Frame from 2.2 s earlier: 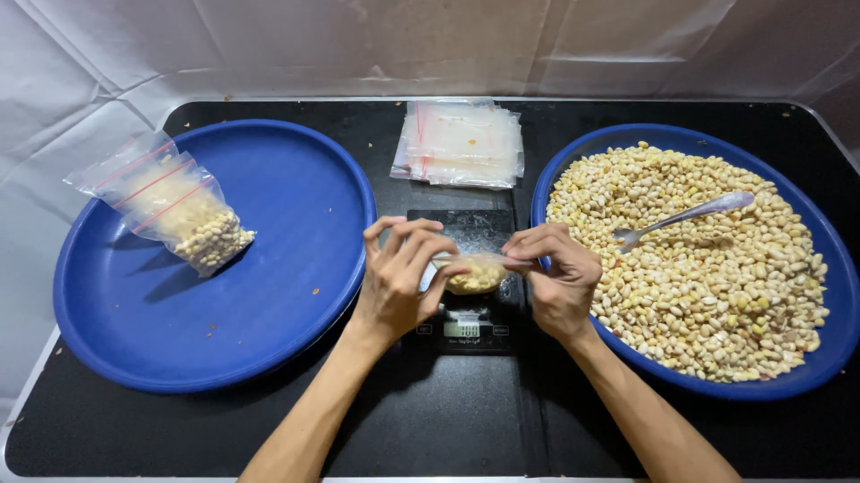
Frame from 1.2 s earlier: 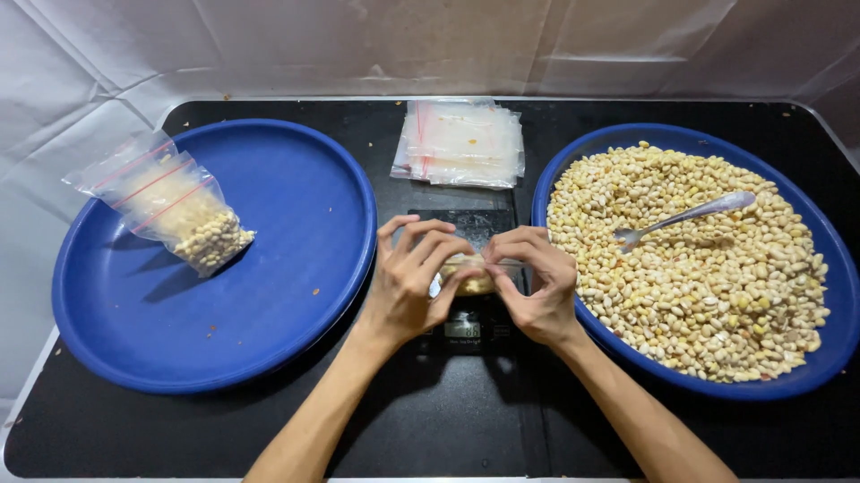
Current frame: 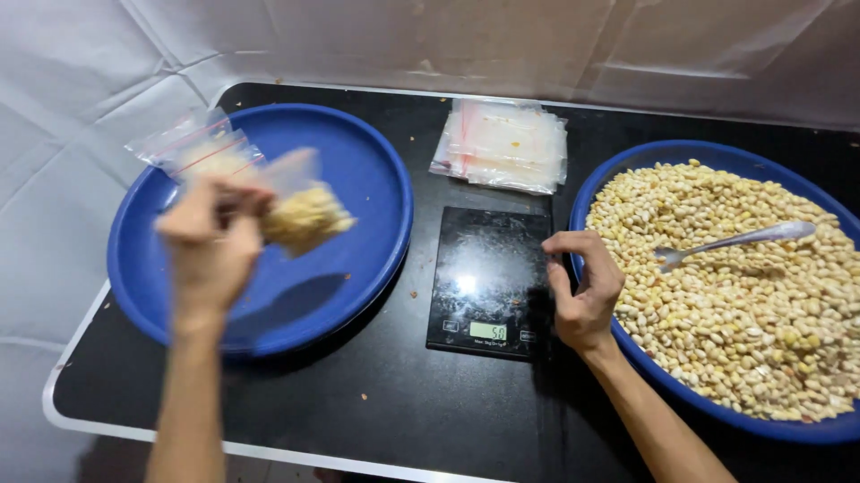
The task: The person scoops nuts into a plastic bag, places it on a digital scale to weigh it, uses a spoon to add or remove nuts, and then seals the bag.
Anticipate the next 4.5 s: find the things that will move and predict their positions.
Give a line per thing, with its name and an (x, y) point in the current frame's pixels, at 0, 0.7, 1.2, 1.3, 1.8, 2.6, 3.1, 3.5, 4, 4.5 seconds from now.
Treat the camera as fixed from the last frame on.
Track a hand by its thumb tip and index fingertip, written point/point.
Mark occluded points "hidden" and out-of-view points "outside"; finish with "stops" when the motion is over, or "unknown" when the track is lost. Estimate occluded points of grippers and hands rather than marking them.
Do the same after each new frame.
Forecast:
clear zip bag of nuts: (293, 208) (138, 205) (141, 190) (141, 191) (129, 206) (131, 214) (160, 217) stops
left hand: (266, 189)/(256, 204) (102, 191)/(88, 199) (115, 174)/(90, 179) (114, 177)/(75, 170) (250, 213)/(194, 183) (236, 207)/(207, 204) (335, 173)/(328, 170) (462, 135)/(458, 109) (462, 140)/(460, 127) (462, 136)/(464, 127)
right hand: (551, 255)/(547, 249) (556, 256)/(548, 250) (553, 256)/(545, 250) (552, 258)/(544, 252) (552, 250)/(544, 249) (553, 263)/(543, 253) (541, 257)/(538, 256) (541, 265)/(537, 264) stops

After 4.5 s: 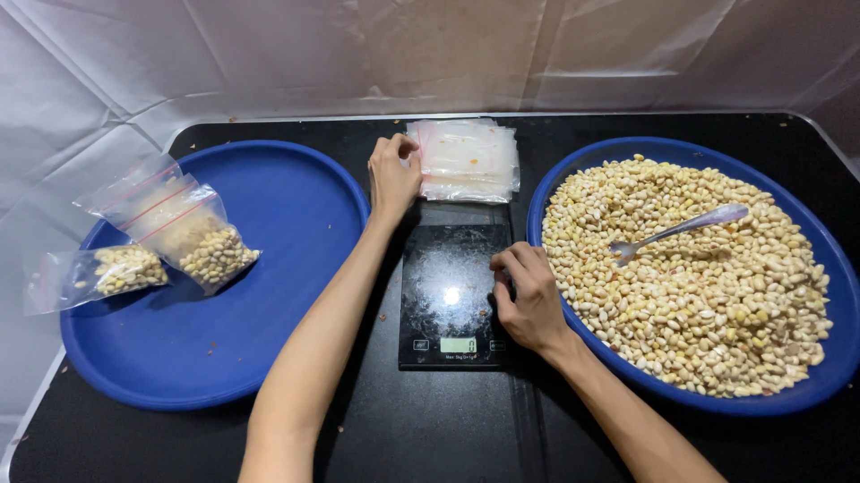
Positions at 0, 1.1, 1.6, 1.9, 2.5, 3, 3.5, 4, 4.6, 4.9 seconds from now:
clear zip bag with red seal: (458, 153) (462, 236) (448, 251) (461, 253) (460, 298) (456, 284) (464, 277) (474, 280) (474, 262) (479, 259)
left hand: (415, 157)/(414, 149) (494, 278)/(489, 261) (452, 271)/(460, 257) (490, 320)/(483, 262) (488, 345)/(501, 256) (467, 315)/(477, 241) (435, 295)/(442, 237) (428, 288)/(453, 254) (442, 296)/(435, 210) (438, 282)/(427, 207)
right hand: (501, 275)/(493, 275) (480, 279)/(477, 291) (488, 274)/(491, 285) (493, 270)/(498, 283) (491, 291)/(492, 306) (491, 282)/(493, 286) (505, 265)/(503, 278) (516, 259)/(511, 271) (538, 240)/(535, 248) (533, 239)/(534, 247)

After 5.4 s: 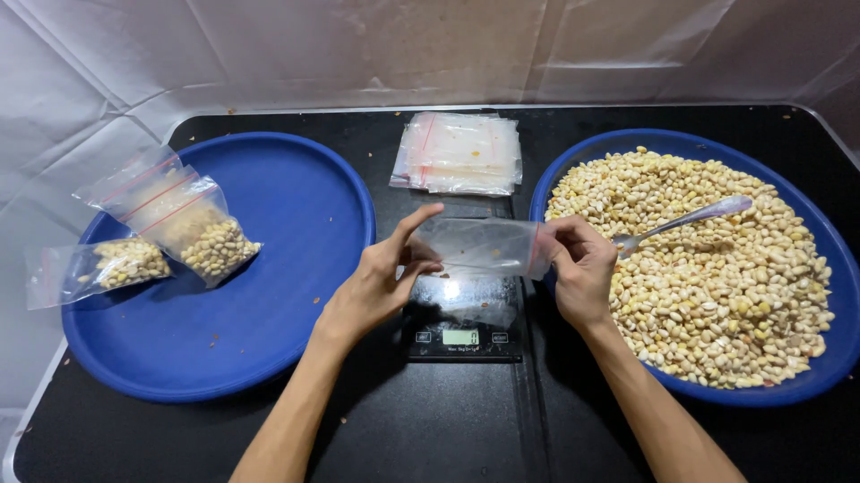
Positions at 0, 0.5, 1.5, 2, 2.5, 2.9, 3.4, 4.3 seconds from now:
clear zip bag with red seal: (480, 248) (477, 244) (529, 220) (553, 219) (552, 216) (555, 225) (561, 228) (568, 234)
metal spoon: (679, 221) (679, 221) (679, 221) (676, 220) outside (846, 216) (811, 204) (787, 226)
left hand: (432, 266)/(441, 204) (439, 268)/(432, 203) (545, 252)/(542, 186) (580, 248)/(564, 197) (584, 245)/(561, 193) (585, 261)/(563, 197) (590, 265)/(568, 195) (594, 268)/(580, 207)
right hand: (536, 229)/(538, 238) (533, 229)/(536, 226) (585, 210)/(589, 201) (710, 203)/(699, 198) outside outside outside (848, 224)/outside

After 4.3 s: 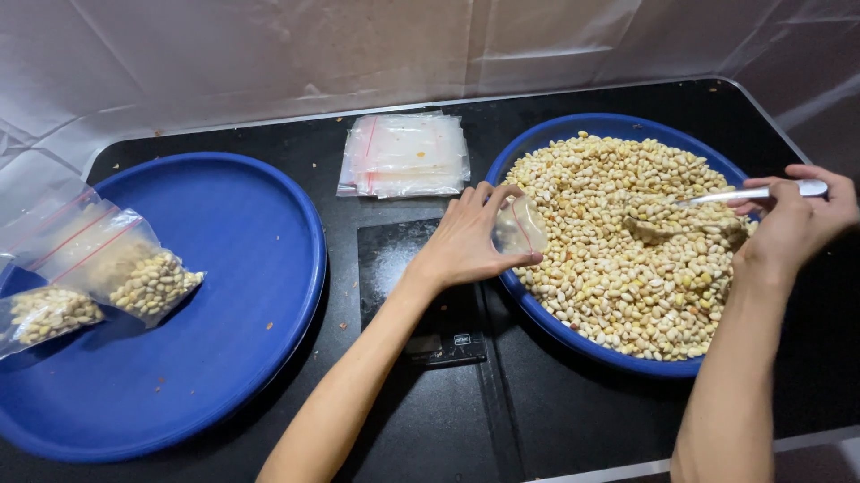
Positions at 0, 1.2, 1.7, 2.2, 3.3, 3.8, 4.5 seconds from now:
clear zip bag with red seal: (513, 229) (522, 227) (520, 225) (527, 227) (525, 220) (529, 221) (527, 228)
metal spoon: (719, 197) (693, 182) (668, 211) (690, 204) (650, 200) (652, 206) (622, 187)
left hand: (541, 261)/(522, 200) (543, 247)/(528, 197) (535, 243)/(527, 189) (548, 256)/(536, 190) (540, 241)/(533, 186) (542, 243)/(539, 181) (549, 245)/(534, 186)
right hand: (771, 189)/(794, 173) (761, 165)/(782, 130) (686, 180)/(680, 167) (737, 177)/(752, 160) (678, 169)/(678, 156) (693, 182)/(699, 169) (678, 161)/(680, 145)

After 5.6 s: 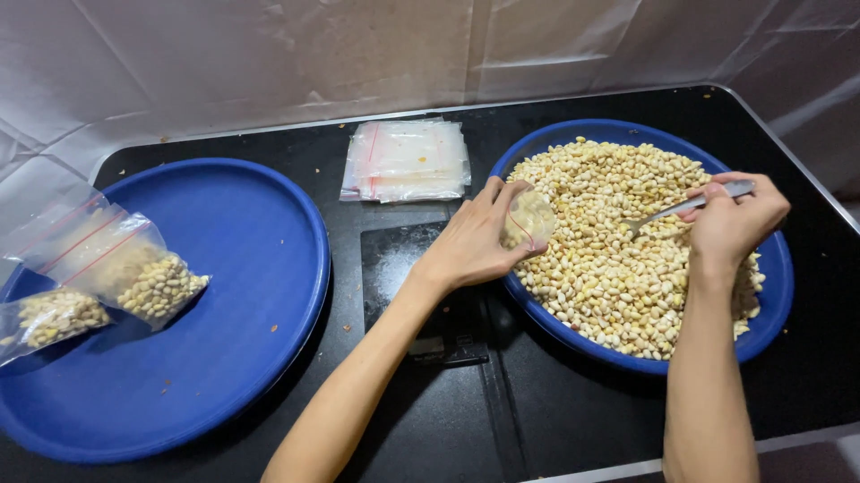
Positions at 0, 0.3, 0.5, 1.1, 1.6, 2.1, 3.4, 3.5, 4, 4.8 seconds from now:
metal spoon: (677, 208) (684, 205) (683, 200) (614, 193) (674, 198) (654, 211) (667, 183) (680, 179) (674, 192) (673, 196)
right hand: (713, 188)/(710, 180) (728, 194)/(735, 177) (731, 186)/(738, 172) (663, 168)/(665, 161) (720, 164)/(718, 152) (689, 186)/(687, 182) (740, 174)/(746, 174) (754, 170)/(761, 169) (722, 165)/(721, 154) (715, 177)/(727, 171)

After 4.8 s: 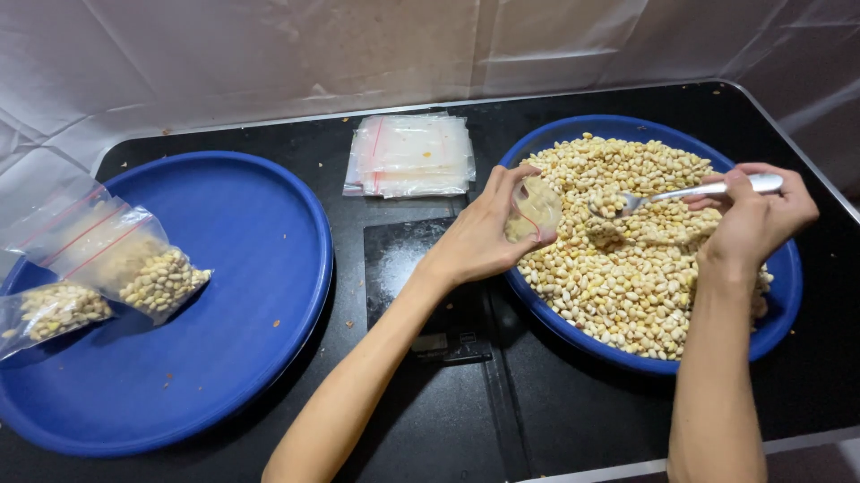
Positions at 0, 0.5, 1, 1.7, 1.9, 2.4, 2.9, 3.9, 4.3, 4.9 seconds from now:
metal spoon: (681, 193) (642, 183) (689, 183) (682, 207) (686, 205) (676, 184) (622, 189) (638, 211) (655, 199) (634, 183)
right hand: (725, 174)/(736, 168) (703, 161)/(713, 154) (747, 169)/(747, 159) (718, 188)/(719, 180) (725, 186)/(731, 180) (731, 168)/(738, 162) (679, 170)/(685, 168) (659, 194)/(653, 186) (697, 177)/(708, 171) (693, 156)/(694, 151)

